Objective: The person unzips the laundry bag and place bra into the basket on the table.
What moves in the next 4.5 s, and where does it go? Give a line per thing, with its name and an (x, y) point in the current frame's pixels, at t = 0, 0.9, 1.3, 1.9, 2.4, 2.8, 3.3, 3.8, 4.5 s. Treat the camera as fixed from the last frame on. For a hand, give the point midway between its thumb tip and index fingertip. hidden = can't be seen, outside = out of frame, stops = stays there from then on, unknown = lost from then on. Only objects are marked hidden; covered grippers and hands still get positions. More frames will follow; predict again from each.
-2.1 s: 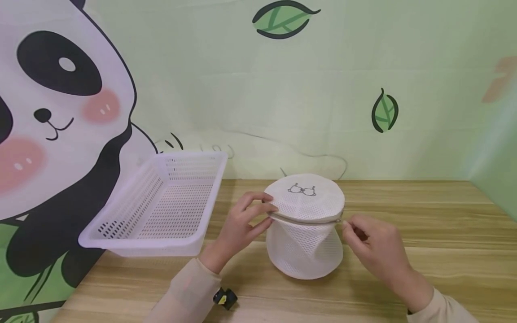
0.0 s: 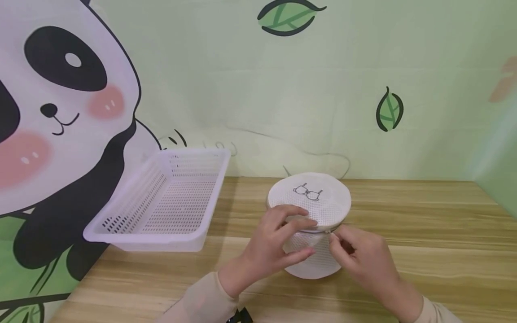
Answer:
left hand: (307, 231) (301, 229) (298, 229) (295, 227) (292, 224) (292, 223) (289, 222) (287, 221) (284, 217)
right hand: (328, 239) (321, 243) (319, 242) (320, 241) (322, 238) (321, 237) (327, 232) (330, 229) (332, 227)

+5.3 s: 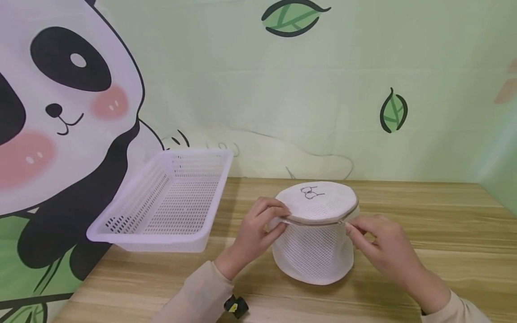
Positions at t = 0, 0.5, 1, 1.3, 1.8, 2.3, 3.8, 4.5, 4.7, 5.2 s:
left hand: (283, 213) (280, 211) (277, 209) (273, 206) (273, 205) (273, 202) (303, 228) stops
right hand: (339, 227) (339, 225) (341, 223) (343, 222) (344, 224) (340, 228) (327, 241) (322, 244) stops

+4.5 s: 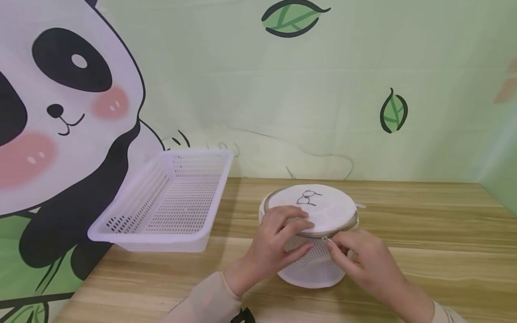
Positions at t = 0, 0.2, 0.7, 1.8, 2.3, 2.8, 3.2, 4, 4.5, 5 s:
left hand: (305, 229) (305, 229) (304, 229) (301, 231) (296, 228) (295, 227) (293, 226) (291, 224) (289, 222) (288, 221)
right hand: (322, 244) (321, 245) (320, 246) (321, 247) (321, 243) (323, 243) (327, 241) (331, 238) (334, 235) (338, 233)

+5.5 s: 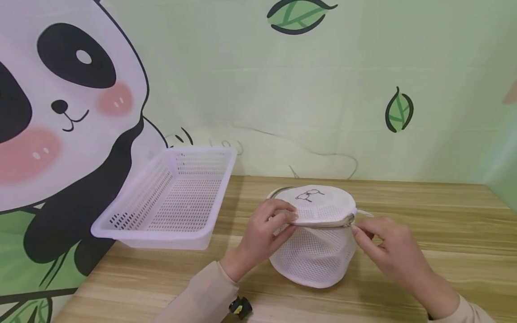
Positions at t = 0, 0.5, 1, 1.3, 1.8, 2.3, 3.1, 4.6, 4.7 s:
right hand: (346, 231) (348, 228) (349, 226) (351, 227) (353, 228) (352, 227) (357, 218) (358, 204) (354, 204)

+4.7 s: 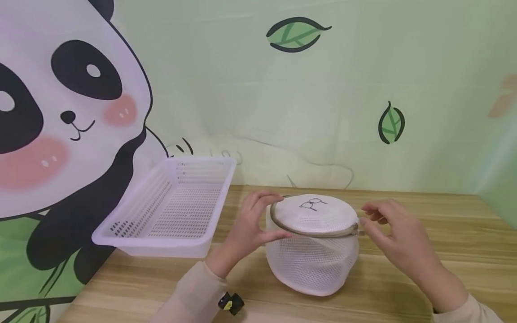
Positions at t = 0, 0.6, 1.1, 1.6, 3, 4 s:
left hand: (281, 213) (275, 212) (270, 207) (269, 205) (274, 211) (275, 213)
right hand: (350, 210) (327, 209) (308, 211) (300, 213) (296, 224) (299, 227)

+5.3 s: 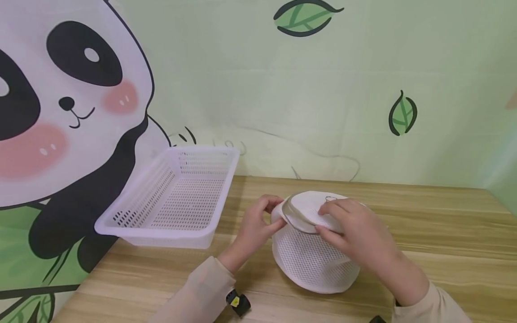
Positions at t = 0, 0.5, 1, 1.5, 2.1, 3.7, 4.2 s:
right hand: (311, 217) (320, 206) (343, 192) (383, 180) (414, 190) (415, 217) unknown

